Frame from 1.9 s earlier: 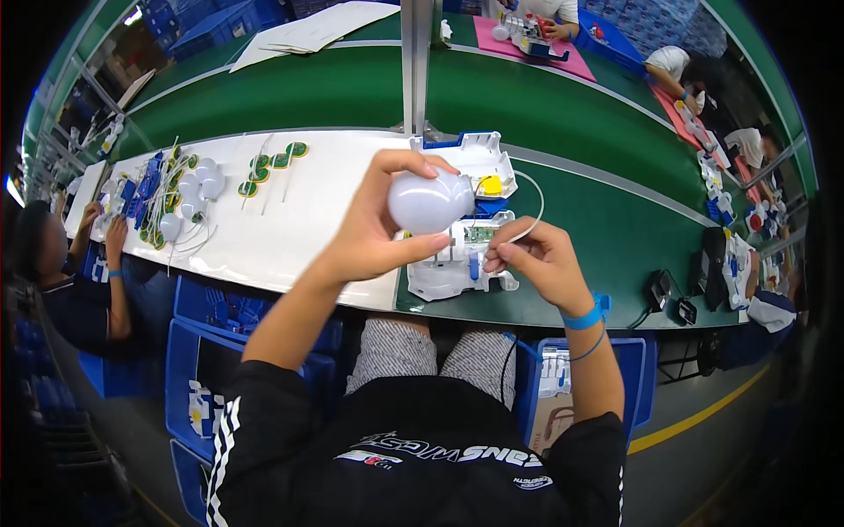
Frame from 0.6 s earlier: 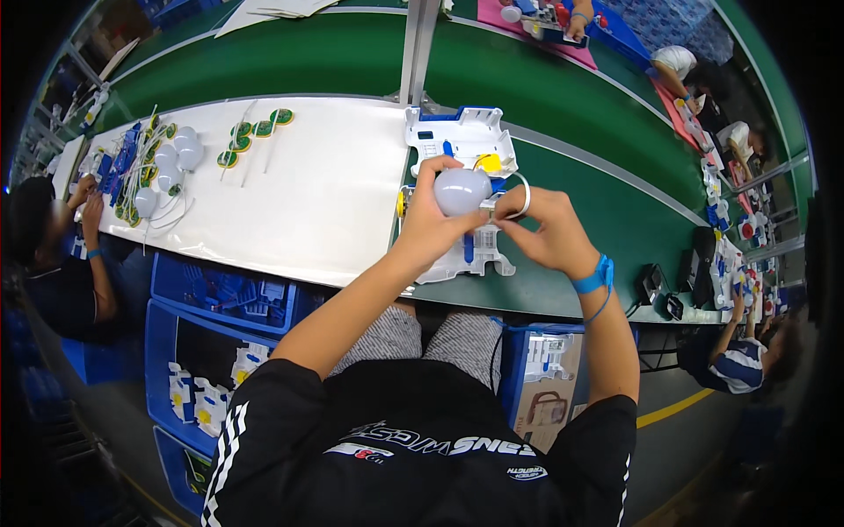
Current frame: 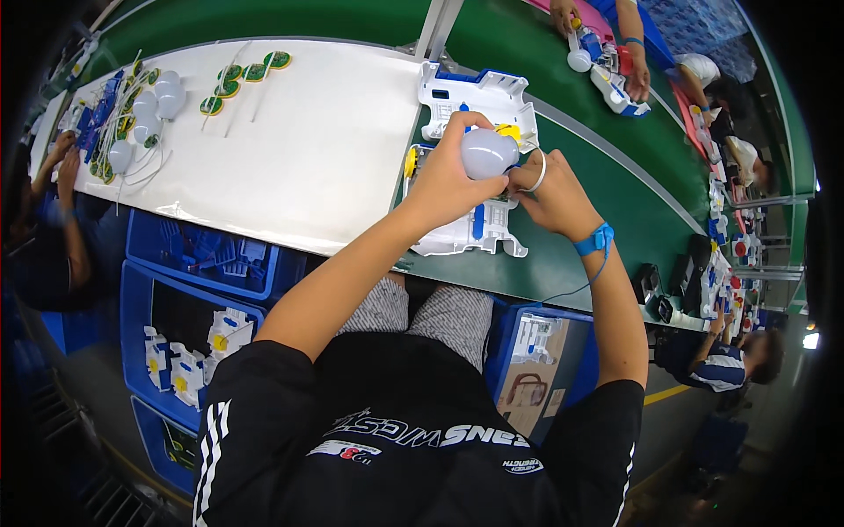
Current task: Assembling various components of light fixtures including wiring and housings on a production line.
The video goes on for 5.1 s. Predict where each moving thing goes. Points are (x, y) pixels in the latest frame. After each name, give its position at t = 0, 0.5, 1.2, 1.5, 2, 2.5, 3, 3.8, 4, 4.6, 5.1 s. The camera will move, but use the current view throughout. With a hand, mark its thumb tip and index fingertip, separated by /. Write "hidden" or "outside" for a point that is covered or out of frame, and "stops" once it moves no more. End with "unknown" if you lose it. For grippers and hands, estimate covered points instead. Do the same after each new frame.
white light bulb with cable: (488, 153) (490, 154) (497, 152) (494, 146) (523, 190) (497, 197) (502, 193) (563, 69) (569, 62) (591, 58) (591, 58)
white housing half with circuit board: (462, 221) (462, 221) (462, 221) (462, 221) (462, 221) (447, 209) (447, 206) (522, 73) (524, 61) (544, 61) (544, 61)
white housing half with yellow block: (479, 100) (479, 100) (479, 100) (479, 100) (479, 100) (486, 108) (492, 98) (535, 17) (543, 16) (580, 7) (580, 7)
blue battery holder: (550, 178) (550, 178) (550, 178) (550, 178) (550, 178) (550, 178) (534, 158) (548, 53) (554, 48) (559, 61) (566, 67)
left hand: (503, 184)/(483, 129) (506, 185)/(485, 129) (508, 184)/(490, 130) (507, 181)/(488, 124) (514, 213)/(530, 169) (462, 135)/(457, 117) (476, 138)/(478, 127) (525, 42)/(526, 35) (534, 32)/(533, 22) (537, 116)/(541, 109) (532, 116)/(535, 105)
right hand: (519, 198)/(517, 190) (517, 195)/(514, 186) (516, 194)/(511, 186) (515, 190)/(515, 188) (572, 215)/(578, 202) (459, 265)/(465, 244) (458, 253)/(458, 252) (531, 106)/(535, 105) (524, 93)/(530, 89) (582, 77)/(588, 70) (566, 74)/(573, 58)

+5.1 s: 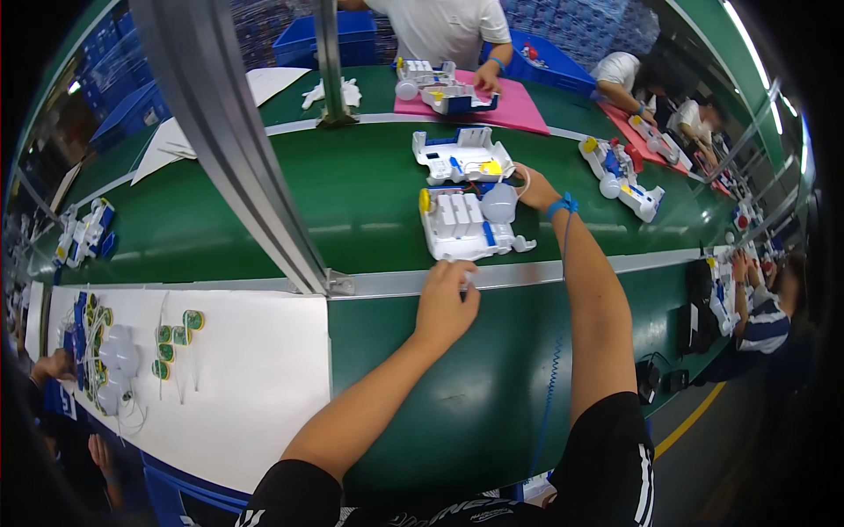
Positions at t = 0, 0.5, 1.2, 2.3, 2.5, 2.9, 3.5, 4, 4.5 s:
white housing half with circuit board: (464, 224) (459, 219) (532, 228) stops
blue battery holder: (498, 186) (508, 191) (546, 216) (586, 219) (586, 219) hidden hidden hidden hidden
white housing half with yellow block: hidden hidden hidden hidden hidden hidden outside (261, 510) (246, 526)
left hand: (472, 290)/(472, 275) (462, 282)/(456, 253) (457, 282)/(453, 260) (448, 275)/(445, 258) (449, 273)/(448, 256) (464, 293)/(455, 281) (193, 497)/(210, 514) outside outside
right hand: (501, 191)/(503, 165) (498, 201)/(514, 180) (551, 203)/(547, 214) (515, 294)/(515, 282) (514, 278)/(524, 257) (521, 269)/(528, 266) (520, 251)/(530, 257) stops

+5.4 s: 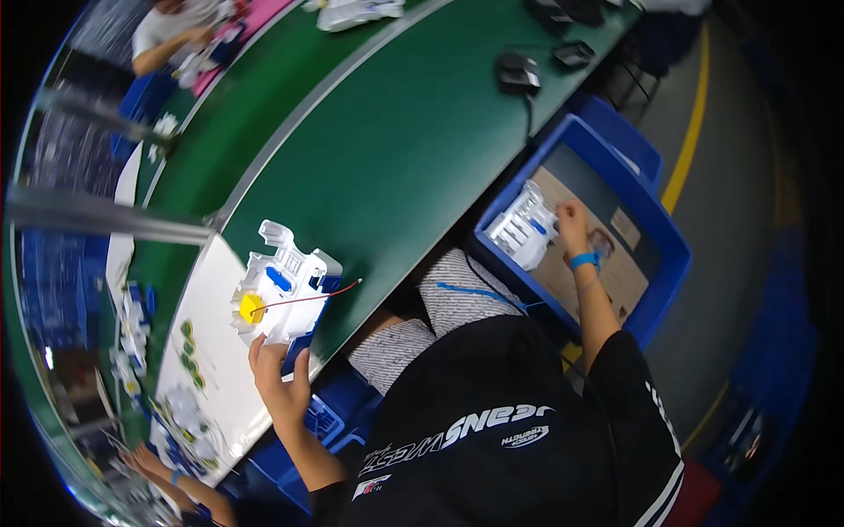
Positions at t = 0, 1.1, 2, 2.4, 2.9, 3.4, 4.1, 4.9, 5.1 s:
white housing half with yellow block: (285, 292) (302, 292) (295, 301) (297, 302) (292, 304) (293, 299) (312, 231) (290, 275) (287, 277)
white housing half with circuit board: (524, 227) (534, 211) (210, 273) (221, 255) (212, 273) (220, 274) (215, 290) (212, 322) (211, 322)
left hand: (301, 354)/(289, 355) (320, 351)/(308, 344) (222, 282)/(186, 272) (226, 271)/(211, 259) (216, 279)/(199, 278) (231, 275)/(199, 264) (220, 295)/(200, 283) (206, 302)/(203, 298) (215, 300)/(216, 296)
right hand: (555, 203)/(558, 208) (556, 207)/(547, 154) (190, 263)/(195, 237) (302, 299)/(275, 283) (297, 271)/(295, 267) (296, 333)/(284, 335) (309, 249)/(302, 253) (223, 296)/(221, 284) (218, 296)/(213, 289)

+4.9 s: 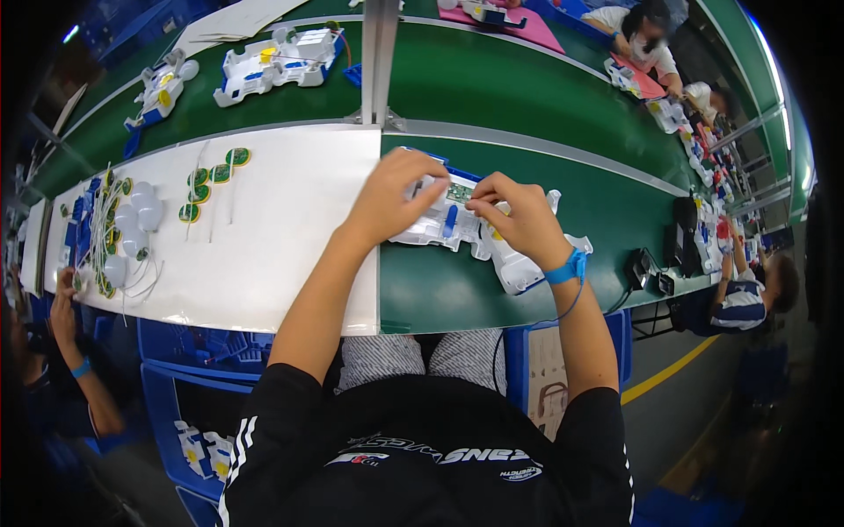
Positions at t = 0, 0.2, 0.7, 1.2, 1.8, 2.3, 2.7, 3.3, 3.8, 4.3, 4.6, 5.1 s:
white housing half with yellow block: (530, 257) (527, 256) (524, 249) (524, 249) (524, 249) (524, 249) (530, 230) (543, 236) stops
white housing half with circuit board: (438, 208) (434, 206) (434, 206) (434, 206) (440, 202) (440, 199) (457, 202) (446, 213) stops
white light bulb with cable: hidden hidden hidden hidden hidden hidden hidden hidden (133, 173) (416, 142) (439, 112) (445, 162)
left hand: (444, 188)/(439, 179) (455, 198)/(449, 194) (449, 181)/(451, 197) (452, 184)/(447, 181) (447, 194)/(447, 173) (446, 190)/(446, 170) (457, 210)/(450, 171) (192, 194)/(180, 179) (148, 172)/(121, 153) (490, 182)/(443, 100) (492, 146)/(444, 79) (471, 187)/(445, 137)
right hand: (473, 207)/(479, 198) (462, 199)/(464, 190) (466, 188)/(464, 177) (467, 180)/(465, 173) (474, 184)/(472, 184) (470, 183)/(465, 182) (505, 257)/(505, 236) (477, 302)/(476, 306) (453, 311)/(460, 313) (455, 218)/(457, 202) (504, 201)/(499, 190) (488, 187)/(484, 170)

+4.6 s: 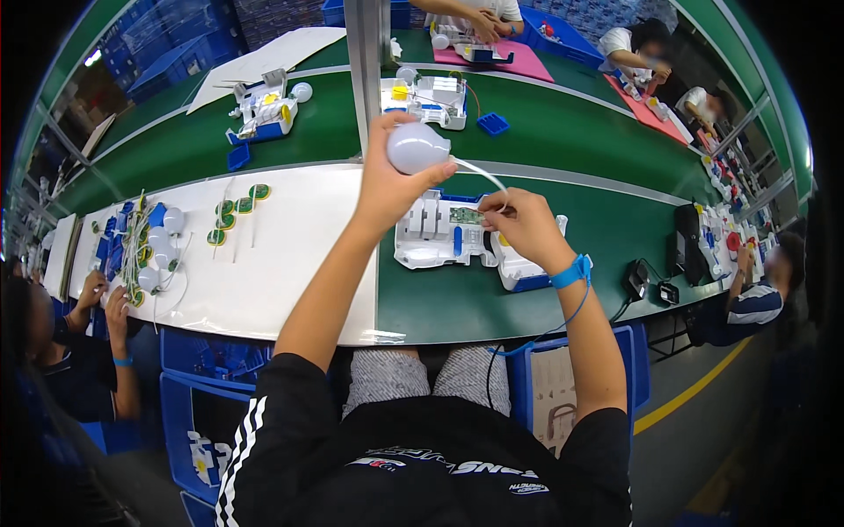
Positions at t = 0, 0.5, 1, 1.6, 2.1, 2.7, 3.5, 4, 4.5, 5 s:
white light bulb with cable: (417, 149) (430, 191) (419, 188) (438, 191) (444, 194) (444, 193) (444, 193) (442, 193) (518, 213) (534, 229)
left hand: (456, 170)/(414, 120) (455, 212)/(430, 171) (449, 210)/(420, 168) (457, 211)/(430, 171) (460, 215)/(434, 173) (459, 215)/(435, 172) (457, 214)/(435, 173) (456, 214)/(434, 171) (521, 239)/(526, 188) (570, 264)/(582, 235)
right hand: (486, 222)/(482, 213) (470, 210)/(467, 196) (457, 205)/(457, 190) (489, 210)/(482, 201) (488, 211)/(480, 202) (488, 211)/(480, 205) (489, 218)/(484, 212) (488, 218)/(483, 213) (577, 276)/(585, 256) (556, 356)/(555, 356)

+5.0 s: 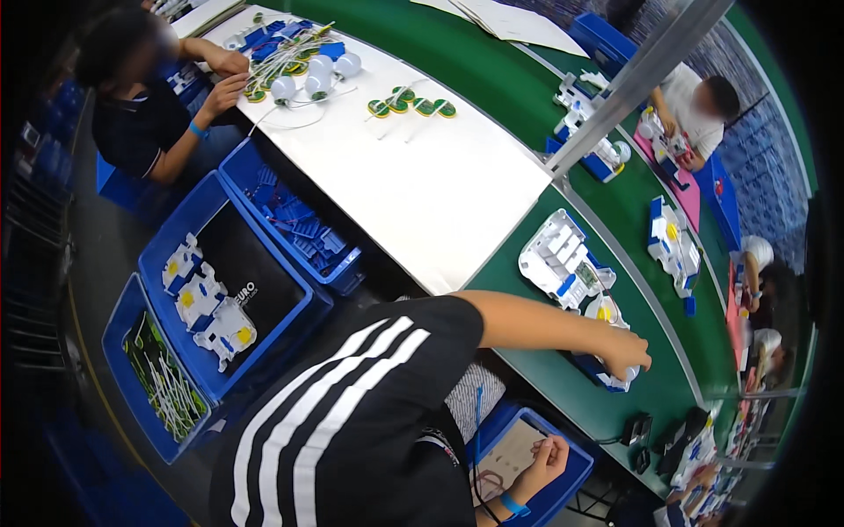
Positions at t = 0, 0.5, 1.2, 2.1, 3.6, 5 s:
white light bulb with cable: (631, 338) (626, 355) stops
blue battery holder: hidden hidden hidden (410, 265) (448, 277) (523, 297)
left hand: (617, 381)/(642, 368) (338, 122)/(340, 113) (339, 246)/(328, 244) (392, 264)/(396, 220) (428, 288)/(414, 265) (400, 117)/(400, 93)
right hand: (550, 438)/(549, 437) (530, 373)/(531, 372) (531, 358)/(532, 356) (492, 249)/(442, 242) (569, 208)/(549, 208) (572, 287)/(560, 275)

